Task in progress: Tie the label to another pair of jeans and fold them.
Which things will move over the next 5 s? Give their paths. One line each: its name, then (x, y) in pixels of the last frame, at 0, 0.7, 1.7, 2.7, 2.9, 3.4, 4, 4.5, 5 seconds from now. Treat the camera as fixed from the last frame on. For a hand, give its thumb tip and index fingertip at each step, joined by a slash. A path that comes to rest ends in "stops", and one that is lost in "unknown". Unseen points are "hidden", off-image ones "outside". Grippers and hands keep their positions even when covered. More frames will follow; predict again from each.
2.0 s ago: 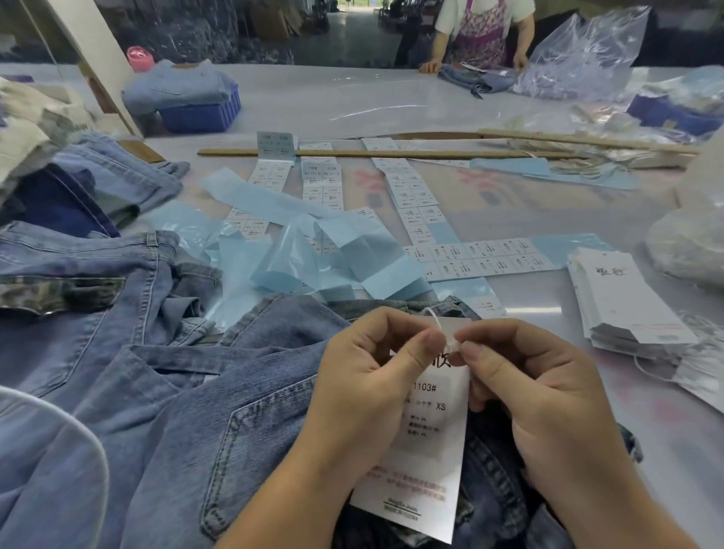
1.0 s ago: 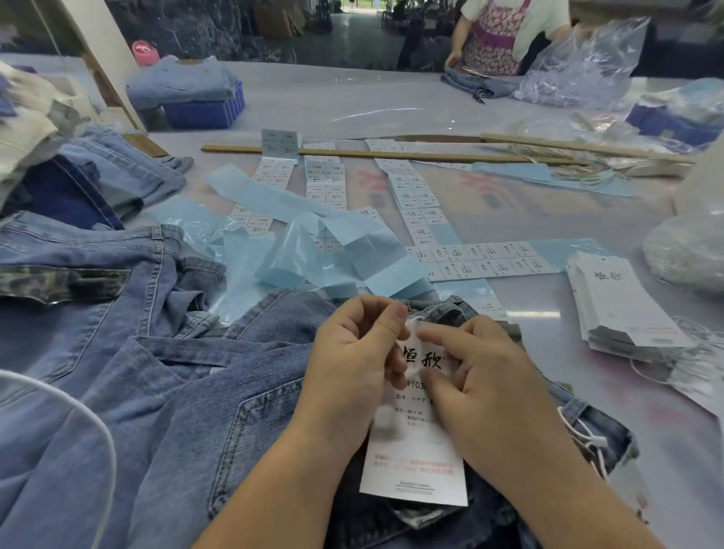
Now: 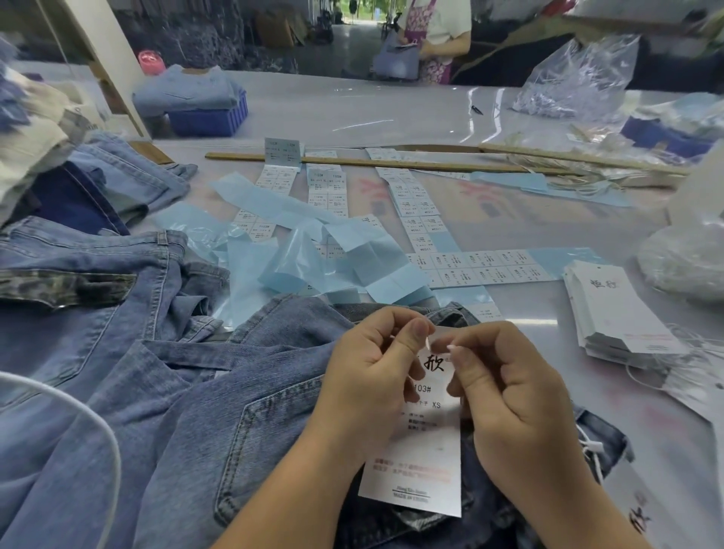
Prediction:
white hang tag with string, size XS: (421, 424) (425, 427) (426, 428) (444, 438) (449, 440) hidden hidden hidden hidden
left hand: (427, 321)/(435, 338) (439, 340)/(454, 335) (448, 352)/(449, 343) (434, 372)/(464, 329) (434, 366)/(452, 320) (111, 445)/(122, 414) outside outside outside
right hand: (453, 352)/(444, 352) (445, 352)/(434, 341) (454, 354)/(449, 343) (445, 374)/(455, 357) (439, 370)/(445, 356) (328, 357)/(314, 363) outside outside outside

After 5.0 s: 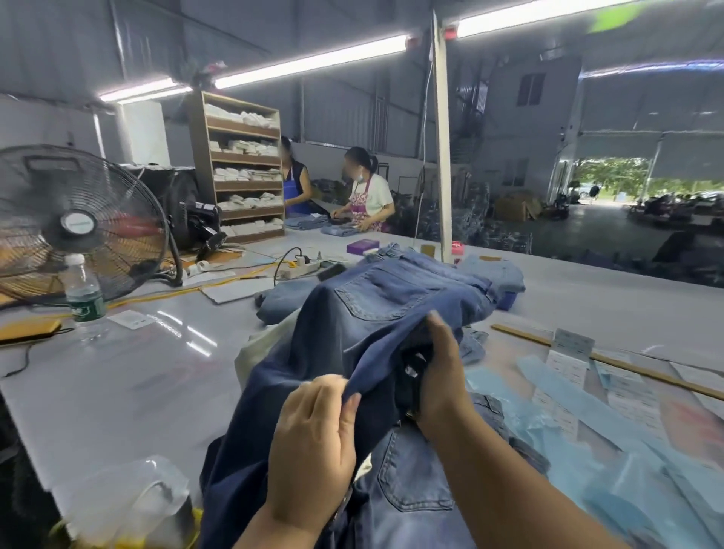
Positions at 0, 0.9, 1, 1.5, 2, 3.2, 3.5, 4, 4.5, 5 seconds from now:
dark blue jeans: (339, 351) outside outside outside outside outside outside outside outside outside
left hand: (351, 389)/(343, 392) outside outside unknown
right hand: (425, 314)/(408, 334) outside outside unknown

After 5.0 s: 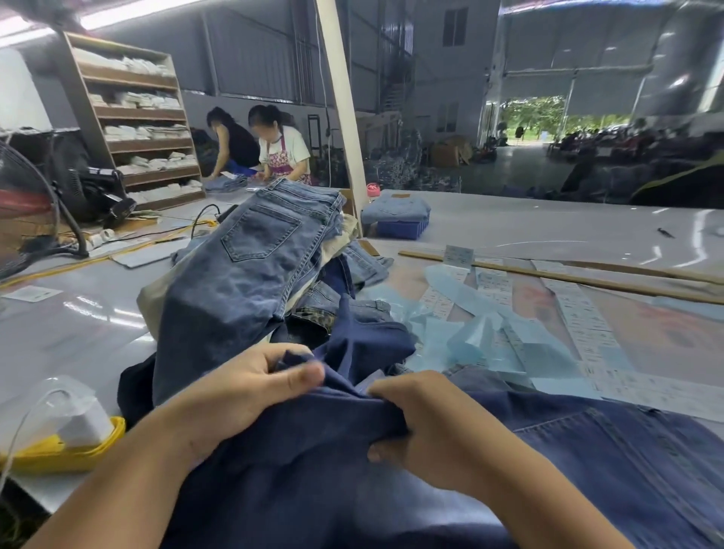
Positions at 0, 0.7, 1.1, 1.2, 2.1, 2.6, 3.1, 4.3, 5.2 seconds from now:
dark blue jeans: (441, 504) (456, 513) (573, 439) (571, 428) (430, 484) (461, 490) (413, 468) (403, 461) (407, 476)
left hand: (329, 369)/(334, 380) (381, 384)/(351, 435) (369, 502)/(367, 465) (370, 469)/(364, 452) (383, 395)/(377, 402) (428, 417)/(445, 428) (314, 435)/(328, 417) (299, 381)/(303, 375) (340, 404)/(324, 365)
right hand: (368, 450)/(375, 416) (434, 459)/(414, 410) (455, 454)/(420, 390) (456, 444)/(418, 371) (457, 425)/(427, 403) (505, 418)/(496, 420) (484, 385)/(504, 387) (505, 456)/(483, 424) (422, 353)/(472, 357)

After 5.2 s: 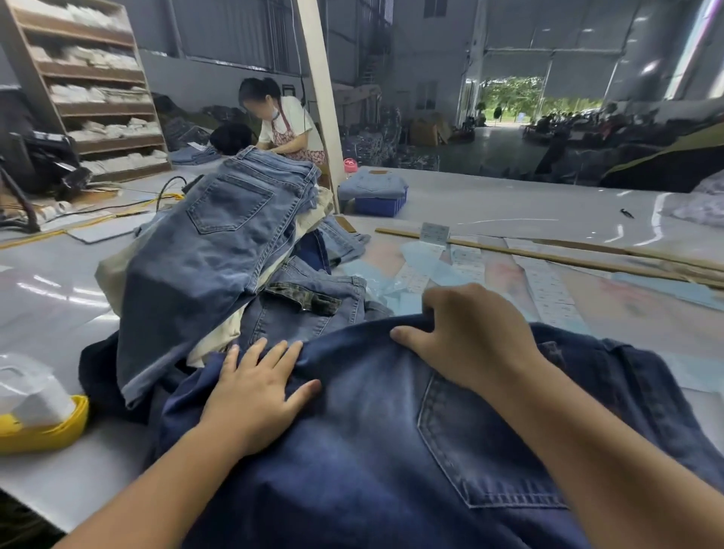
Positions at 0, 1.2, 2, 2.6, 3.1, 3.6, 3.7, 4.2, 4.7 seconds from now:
dark blue jeans: (379, 441) (388, 403) (362, 409) (361, 414) (343, 413) stops
left hand: (313, 376)/(298, 339) (591, 450)/(585, 402) (535, 405)/(565, 415) (544, 419)/(576, 413) (534, 434)/(527, 445) (514, 422)/(519, 449) (516, 403)/(523, 449) (558, 415)/(532, 450) (525, 434)/(520, 449)
right hand: (394, 324)/(442, 326) (717, 496)/outside (652, 469)/(631, 480) (638, 420)/(636, 450) (576, 424)/(567, 451) (571, 431)/(568, 458) (569, 429)/(564, 456) (558, 428)/(566, 460) (569, 427)/(569, 455)

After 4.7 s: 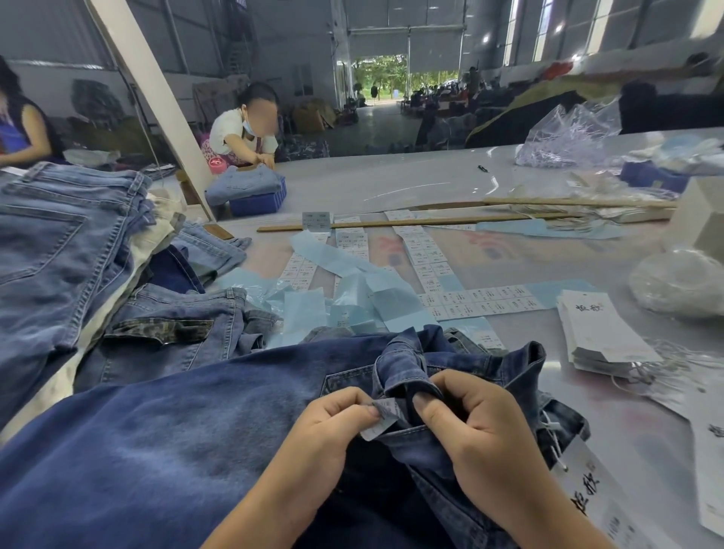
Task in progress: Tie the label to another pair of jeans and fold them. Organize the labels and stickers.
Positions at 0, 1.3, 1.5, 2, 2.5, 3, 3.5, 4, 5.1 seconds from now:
dark blue jeans: (232, 447) (428, 420) stops
strip of white stickers on blue backing: (501, 300) (501, 300) (501, 300) (489, 298) (487, 298) (484, 302) (463, 282) (460, 295) (461, 272)
left hand: (381, 412)/(380, 428) (450, 304)/(450, 309) (442, 306)/(435, 293) (407, 319)/(408, 293) (434, 328)/(431, 313) (431, 322)/(432, 309) (439, 320)/(444, 300) (439, 321)/(441, 309) (458, 281)/(457, 289)
right hand: (414, 392)/(416, 421) (463, 298)/(458, 295) (454, 311)/(448, 298) (444, 324)/(443, 303) (441, 322)/(440, 303) (450, 322)/(456, 306) (436, 313)/(419, 293) (471, 295)/(478, 283) (470, 277)/(479, 265)

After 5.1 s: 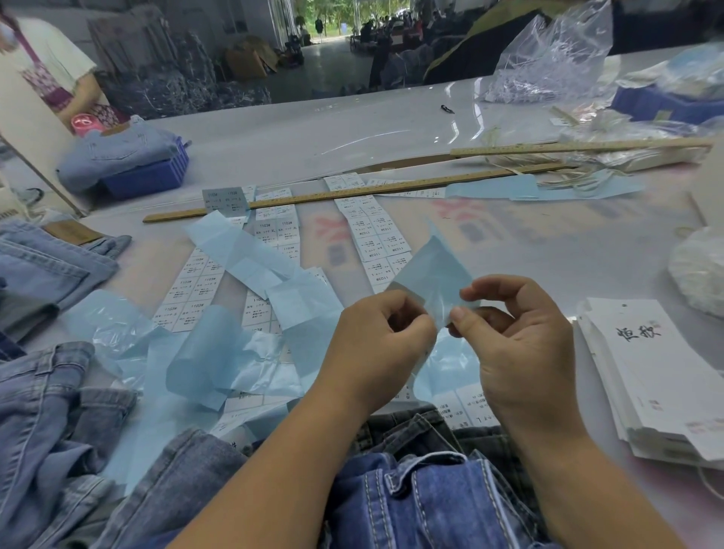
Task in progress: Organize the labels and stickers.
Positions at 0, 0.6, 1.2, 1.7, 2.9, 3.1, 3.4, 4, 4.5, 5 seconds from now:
strip of white stickers on blue backing: (436, 311) (433, 334) (604, 362) stops
small white size sticker: (445, 317) (478, 349) (440, 292) (582, 339) (689, 337) (693, 350) (690, 362) (683, 373) (674, 372) (647, 366)
white hang tag with black characters: (662, 369) (662, 369) (662, 369) (662, 369) (662, 369) (662, 369) (662, 369) (662, 369) (672, 408) (658, 390)
left hand: (432, 320)/(430, 335) (388, 292)/(391, 306) (427, 293)/(424, 306) (566, 349)/(530, 351) (649, 302)/(666, 319) (657, 315)/(671, 332) (651, 324)/(673, 341) (660, 367)/(668, 346) (664, 368)/(661, 343) (682, 367)/(649, 320)
right hand: (451, 309)/(468, 291) (483, 334)/(485, 320) (473, 303)/(474, 322) (589, 326)/(583, 356) outside (718, 346)/(722, 348) (709, 364)/(716, 372) (708, 376)/(717, 394) (680, 379)/(708, 392) (653, 344)/(705, 373)

